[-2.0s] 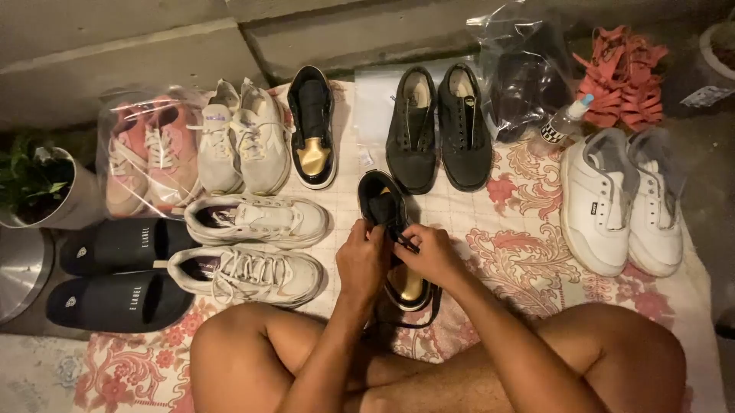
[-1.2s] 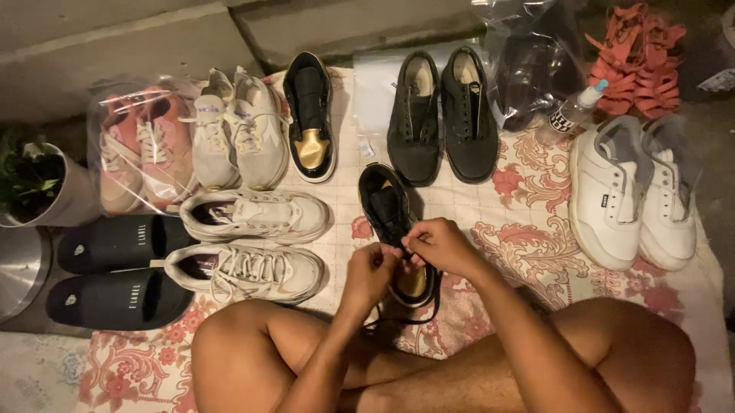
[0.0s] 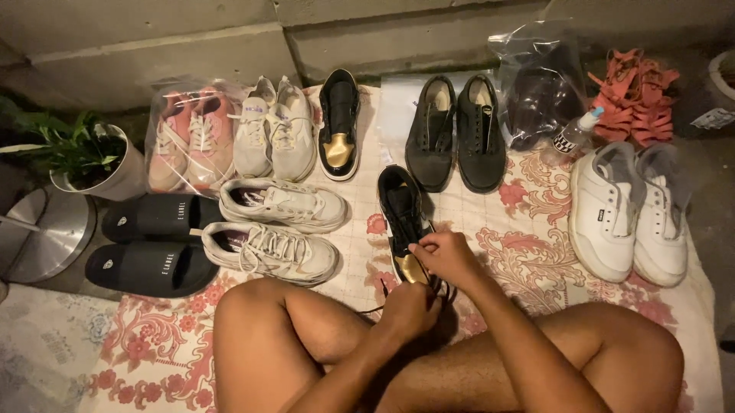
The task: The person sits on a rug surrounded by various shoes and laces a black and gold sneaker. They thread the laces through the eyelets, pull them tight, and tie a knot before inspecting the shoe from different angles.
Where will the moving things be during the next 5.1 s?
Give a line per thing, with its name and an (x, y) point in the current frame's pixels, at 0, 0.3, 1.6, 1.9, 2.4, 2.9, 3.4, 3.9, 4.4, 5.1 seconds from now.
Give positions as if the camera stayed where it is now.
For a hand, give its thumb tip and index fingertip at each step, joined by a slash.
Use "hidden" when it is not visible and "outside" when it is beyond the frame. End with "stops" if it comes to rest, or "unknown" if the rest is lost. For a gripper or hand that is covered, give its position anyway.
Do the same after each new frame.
black shoelace: (412, 250) (411, 251) (413, 239) (413, 239) (417, 235) (431, 249) (433, 254) (435, 260) stops
left hand: (438, 302)/(428, 309) (450, 302)/(438, 304) (408, 237)/(421, 234) (408, 233)/(421, 230) (411, 237)/(415, 234) (410, 236)/(415, 235) (418, 249)/(426, 247) (420, 264)/(414, 277) (387, 270)/(418, 238) (419, 286)/(429, 252)
right hand: (416, 251)/(419, 251) (416, 255)/(420, 257) (415, 252)/(414, 255) (420, 250)/(417, 258) (419, 247)/(420, 252) (439, 271)/(443, 284) (461, 290)/(469, 298) (433, 319)/(444, 321) (454, 319)/(452, 321) (448, 266)/(450, 277)

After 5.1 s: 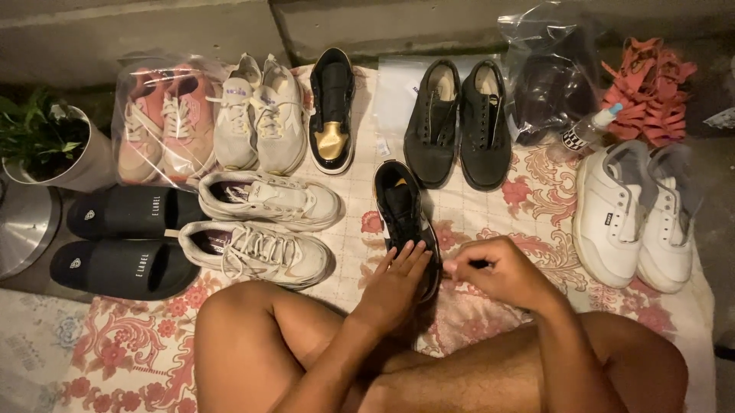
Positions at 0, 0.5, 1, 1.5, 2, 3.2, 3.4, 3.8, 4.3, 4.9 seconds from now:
black shoelace: (443, 266) (451, 258) (450, 233) (445, 206) (440, 197) (432, 212) (434, 216) (435, 210) (435, 212) (439, 225)
left hand: (418, 288)/(429, 251) (438, 274)/(431, 254) (395, 238)/(399, 217) (405, 224)/(403, 221) (391, 214)/(391, 213) (403, 222)/(403, 222) (398, 221)/(401, 219) (391, 216)/(393, 214) (394, 229)/(393, 213) (394, 232)/(393, 197)
right hand: (453, 272)/(455, 283) (471, 250)/(486, 275) (519, 246)/(519, 269) (506, 218)/(499, 244) (503, 209)/(497, 233) (477, 242)/(478, 258) (480, 248)/(482, 262) (488, 239)/(492, 257) (496, 239)/(499, 255) (511, 246)/(509, 265)

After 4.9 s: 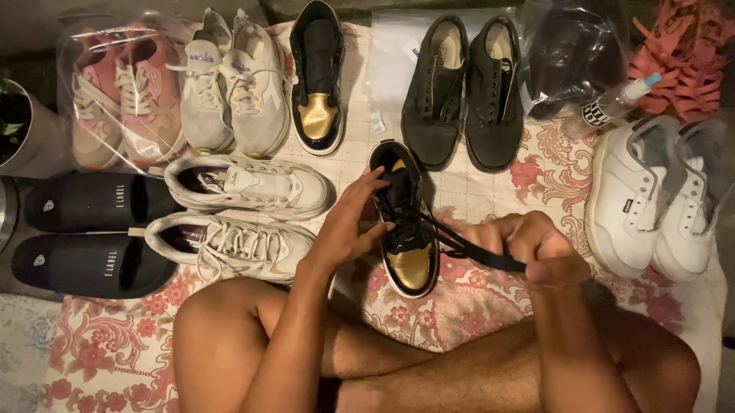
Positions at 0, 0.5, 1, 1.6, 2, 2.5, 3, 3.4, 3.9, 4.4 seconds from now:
black and gold sneaker: (404, 219) (402, 218) (401, 218) (402, 222) (404, 228) (401, 227) (405, 231) (410, 228) (415, 234) (415, 234)
black shoelace: (448, 236) (438, 261) (416, 233) (402, 226) (402, 230) (424, 245) (451, 259) (482, 265) (498, 277) (472, 305)
left hand: (392, 225)/(390, 184) (395, 227)/(373, 171) (377, 225)/(364, 188) (378, 226)/(366, 191) (379, 234)/(367, 194) (384, 240)/(365, 200) (379, 224)/(373, 201) (392, 216)/(393, 204) (423, 257)/(428, 246) (468, 329)/(467, 325)
right hand: (542, 276)/(533, 289) (456, 290)/(489, 300) (408, 231)/(429, 203) (403, 211)/(399, 207) (404, 226)/(416, 231) (432, 272)/(440, 268) (479, 275)/(486, 278) (559, 294)/(558, 298) (618, 288)/(617, 300) (500, 260)/(510, 271)

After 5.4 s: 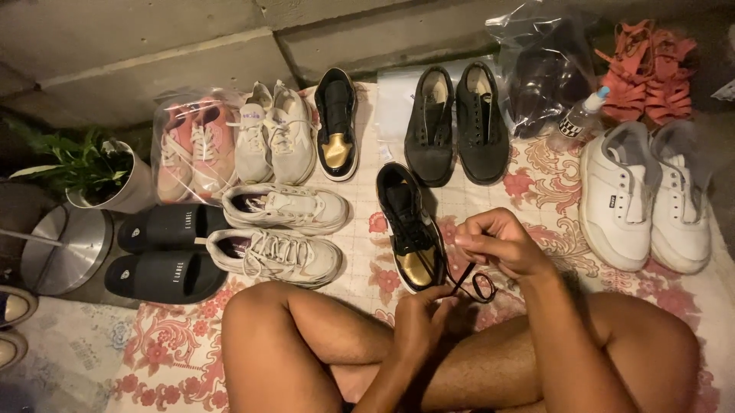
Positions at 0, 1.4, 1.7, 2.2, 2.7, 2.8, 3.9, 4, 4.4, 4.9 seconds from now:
black shoelace: (452, 282) (399, 263) (409, 268) (404, 267) (428, 230) (431, 230) (386, 236) (388, 235) (387, 231) (392, 236)
left hand: (449, 303)/(448, 291) (398, 328)/(406, 325) (427, 348)/(431, 343) (427, 344)/(441, 332) (426, 243)/(413, 218) (432, 230)/(421, 209) (406, 234)/(411, 246) (402, 232)/(408, 243) (364, 216)/(373, 227) (369, 215)/(373, 227)
right hand: (464, 244)/(492, 250) (445, 240)/(444, 230) (426, 232)/(435, 228) (424, 232)/(432, 230) (438, 225)/(433, 231) (443, 225)/(437, 235) (427, 252)/(406, 226) (422, 249)/(408, 225) (412, 250)/(406, 233) (413, 245)/(411, 240)

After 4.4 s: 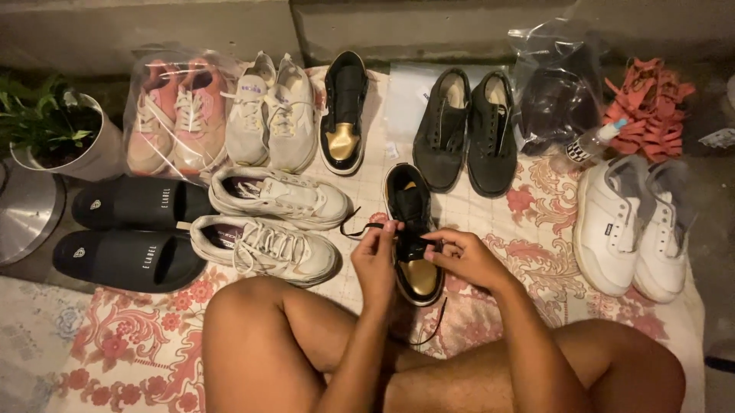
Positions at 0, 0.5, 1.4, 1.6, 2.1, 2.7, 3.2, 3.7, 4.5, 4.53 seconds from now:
left hand: (391, 223)/(399, 235) (394, 221)/(396, 234) (364, 212)/(369, 219) (367, 211)/(372, 217) (365, 212)/(371, 213) (383, 221)/(389, 229) (392, 234)/(397, 235) (385, 224)/(385, 218) (386, 227)/(390, 227) (386, 227)/(389, 226)
right hand: (430, 260)/(423, 241) (434, 255)/(430, 249) (463, 273)/(456, 271) (455, 273)/(448, 269) (474, 278)/(463, 271) (480, 275)/(471, 273) (473, 283)/(465, 280) (458, 274)/(455, 275) (451, 256)/(448, 257) (451, 255)/(448, 256)

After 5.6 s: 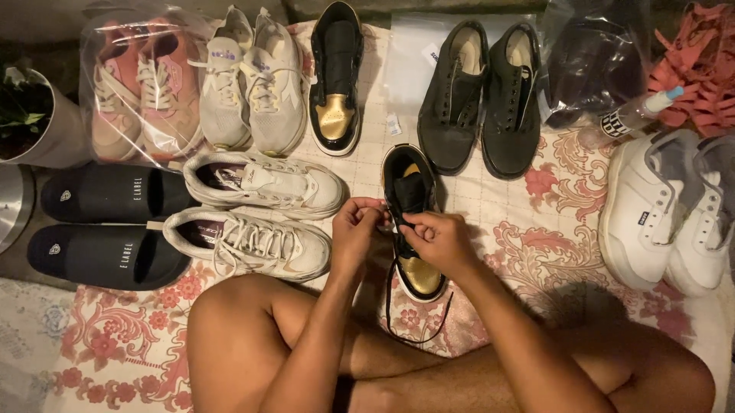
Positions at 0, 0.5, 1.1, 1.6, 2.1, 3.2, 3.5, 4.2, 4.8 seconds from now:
black shoelace: (397, 229) (397, 230) (402, 232) (400, 236) (405, 237) (404, 243) stops
left hand: (379, 211)/(379, 204) (386, 214)/(382, 204) (394, 205)/(384, 200) (393, 198)/(383, 204) (387, 200)/(388, 199) (385, 197)/(385, 197) (387, 197)/(386, 198) (391, 200)/(387, 201) (394, 221)/(395, 210)
right hand: (406, 231)/(404, 220) (405, 229)/(404, 220) (414, 214)/(403, 202) (408, 216)/(397, 202) (411, 216)/(401, 201) (429, 216)/(426, 192) (406, 211)/(404, 206) (408, 210)/(411, 218) (410, 205)/(415, 213)

